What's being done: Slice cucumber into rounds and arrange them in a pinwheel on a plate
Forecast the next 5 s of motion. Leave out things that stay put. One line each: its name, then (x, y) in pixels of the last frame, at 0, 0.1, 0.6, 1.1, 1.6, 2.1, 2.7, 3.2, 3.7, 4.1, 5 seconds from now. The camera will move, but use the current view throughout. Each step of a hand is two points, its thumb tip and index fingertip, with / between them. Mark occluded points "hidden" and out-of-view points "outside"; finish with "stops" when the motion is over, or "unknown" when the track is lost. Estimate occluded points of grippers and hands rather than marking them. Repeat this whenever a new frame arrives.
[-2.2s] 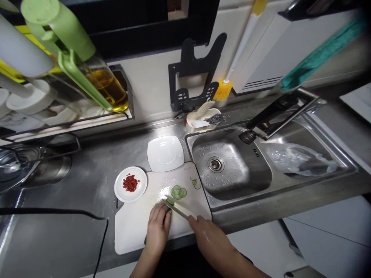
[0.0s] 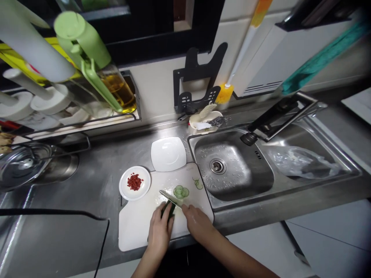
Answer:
kitchen knife with black handle: (176, 201) (176, 201) (179, 207) (189, 218) (191, 225) (194, 233) (193, 222) (188, 219) (183, 223) (182, 222) (193, 225)
long green cucumber: (163, 218) (163, 218) (119, 225) (122, 225) (121, 231) stops
round cucumber slice: hidden hidden hidden (177, 212) (177, 218) (170, 211) (167, 202) (167, 201) (168, 201) (167, 201) (163, 201)
left hand: (171, 216)/(171, 204) (168, 219)/(169, 206) (124, 219)/(116, 210) (129, 219)/(113, 211) (166, 223)/(160, 204) (171, 214)/(172, 211) (166, 205)/(165, 193) (166, 206)/(164, 199) (165, 206)/(164, 199) (165, 206)/(164, 199) (157, 204)/(160, 203)
right hand: (191, 213)/(183, 209) (191, 213)/(183, 208) (192, 218)/(186, 214) (201, 225)/(191, 215) (202, 229)/(191, 218) (209, 241)/(194, 230) (203, 234)/(198, 231) (199, 233)/(191, 218) (197, 238)/(186, 220) (195, 238)/(185, 220) (215, 249)/(201, 229)

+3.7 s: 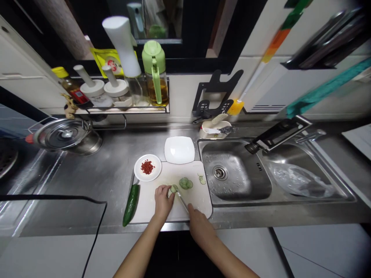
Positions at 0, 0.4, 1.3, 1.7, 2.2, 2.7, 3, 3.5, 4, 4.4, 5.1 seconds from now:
kitchen knife with black handle: (186, 208) (185, 206) (195, 212) (196, 211) (196, 212) (196, 211) (195, 209) (185, 208) (185, 208) (186, 209) (192, 215)
round cucumber slice: (174, 188) (174, 188) (170, 188) (165, 187) (159, 186) (159, 186) (159, 186) (159, 186) (159, 186) (159, 186) hidden
round cucumber slice: hidden hidden hidden hidden hidden (177, 189) (173, 190) (173, 190) (173, 191) (173, 190) (162, 185)
left hand: (172, 192)/(171, 186) (172, 192)/(171, 186) (166, 188)/(167, 188) (162, 186)/(164, 183) (187, 184)/(190, 182) (176, 187)/(177, 188) (170, 192)/(171, 186) (171, 194)/(172, 187) (171, 194)/(172, 187) (171, 194)/(172, 188) (161, 185)/(160, 186)
right hand: (197, 220)/(189, 206) (196, 220)/(188, 206) (213, 233)/(201, 217) (211, 231)/(200, 214) (211, 231)/(201, 214) (212, 230)/(201, 213) (210, 226)/(199, 211) (198, 220)/(190, 207) (197, 220)/(189, 207) (198, 224)/(190, 209) (212, 235)/(199, 217)

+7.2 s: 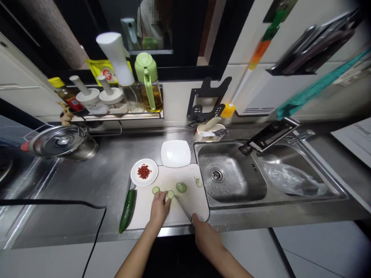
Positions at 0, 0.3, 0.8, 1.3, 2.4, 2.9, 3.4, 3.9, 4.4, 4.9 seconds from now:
kitchen knife with black handle: (188, 212) (182, 208) (181, 208) (183, 214) (188, 218) (190, 219) (190, 218) (185, 212) (180, 209) (179, 209)
round cucumber slice: (170, 194) (171, 194) (170, 194) (171, 194) hidden (156, 190) stops
round cucumber slice: hidden hidden hidden hidden hidden (181, 187) (175, 192) (170, 196) stops
left hand: (168, 199)/(169, 192) (167, 198)/(169, 192) (168, 198)/(169, 192) (167, 197)/(168, 193) (159, 190)/(161, 189) (179, 190)/(181, 186) (171, 193)/(173, 193) (166, 200)/(167, 193) stops
right hand: (203, 232)/(193, 215) (194, 225)/(187, 209) (192, 223)/(185, 209) (198, 231)/(189, 214) (205, 239)/(194, 220) (206, 239)/(195, 221) (205, 238)/(195, 220) (198, 231)/(188, 213) (192, 227)/(183, 211) (190, 225)/(183, 211)

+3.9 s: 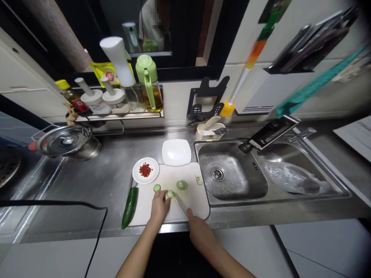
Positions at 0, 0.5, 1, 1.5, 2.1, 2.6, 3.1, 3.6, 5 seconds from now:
kitchen knife with black handle: (185, 208) (180, 206) (180, 206) (187, 216) (187, 215) (188, 215) (188, 214) (186, 209) (187, 215)
round cucumber slice: (170, 194) (170, 193) (171, 194) (169, 192) (157, 188) stops
round cucumber slice: hidden hidden hidden hidden hidden (181, 185) (179, 187) (170, 192) (172, 193)
left hand: (167, 198)/(168, 191) (167, 198)/(168, 192) (167, 197)/(168, 192) (166, 191)/(166, 194) (160, 187)/(160, 184) (179, 187)/(181, 182) (176, 188)/(176, 189) (168, 196)/(169, 189) (169, 193)/(170, 194)
right hand: (198, 227)/(188, 210) (192, 223)/(184, 208) (190, 220)/(183, 208) (202, 235)/(192, 217) (203, 235)/(192, 217) (202, 233)/(192, 218) (204, 234)/(193, 217) (200, 229)/(190, 212) (204, 235)/(192, 216)

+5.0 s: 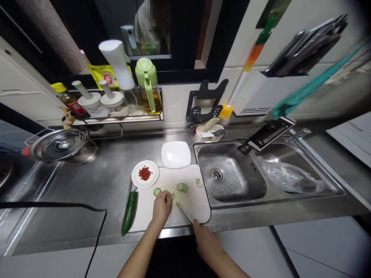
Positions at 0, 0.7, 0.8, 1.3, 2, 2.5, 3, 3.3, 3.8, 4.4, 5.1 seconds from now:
kitchen knife with black handle: (188, 219) (189, 219) (189, 219) (190, 218) (190, 217) (188, 209) (184, 207) (184, 207) (183, 208) (189, 215) (190, 217)
round cucumber slice: (172, 196) (158, 192) (158, 192) (157, 192) (157, 192) (157, 192) (157, 192) (157, 192) (157, 192) (157, 192) hidden
round cucumber slice: hidden hidden hidden (182, 187) (176, 195) (173, 196) (173, 196) (173, 196) (173, 195) (168, 194) (157, 192)
left hand: (169, 197)/(170, 198) (157, 191)/(158, 188) (163, 190)/(164, 186) (178, 188)/(181, 183) (171, 193)/(173, 194) (171, 200)/(172, 193) (171, 199)/(172, 192) (171, 199)/(172, 192) (170, 200)/(172, 192) (166, 194)/(166, 197) (171, 191)/(171, 188)
right hand: (206, 239)/(194, 220) (206, 240)/(194, 220) (206, 240)/(194, 220) (207, 239)/(195, 221) (207, 239)/(195, 220) (203, 230)/(193, 212) (196, 223)/(188, 209) (196, 222)/(188, 209) (194, 223)/(187, 209) (206, 236)/(195, 217) (206, 236)/(195, 218)

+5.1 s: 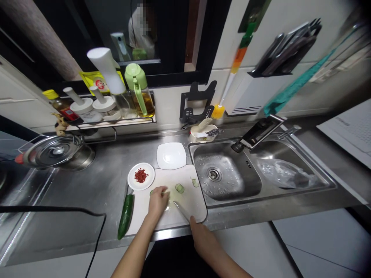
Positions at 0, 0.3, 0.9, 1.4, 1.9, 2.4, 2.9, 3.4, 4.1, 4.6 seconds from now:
kitchen knife with black handle: (186, 216) (187, 216) (187, 216) (186, 213) (180, 209) (179, 209) (181, 212) (186, 216) stops
round cucumber slice: (179, 188) (179, 188) (178, 187) (169, 197) (169, 197) (169, 197) (169, 198) (166, 195) (159, 194) (154, 194)
left hand: (166, 192)/(167, 189) (178, 190)/(178, 188) (176, 191)/(178, 190) (164, 198)/(166, 197) (165, 201)/(167, 194) (165, 201)/(167, 195) (165, 202)/(166, 196) (162, 196)/(163, 199) (161, 191)/(161, 188) (176, 189)/(176, 187)
right hand: (202, 235)/(191, 217) (202, 235)/(191, 219) (202, 236)/(191, 218) (202, 232)/(192, 216) (193, 226)/(184, 211) (190, 223)/(183, 211) (194, 231)/(185, 214) (204, 235)/(192, 218) stops

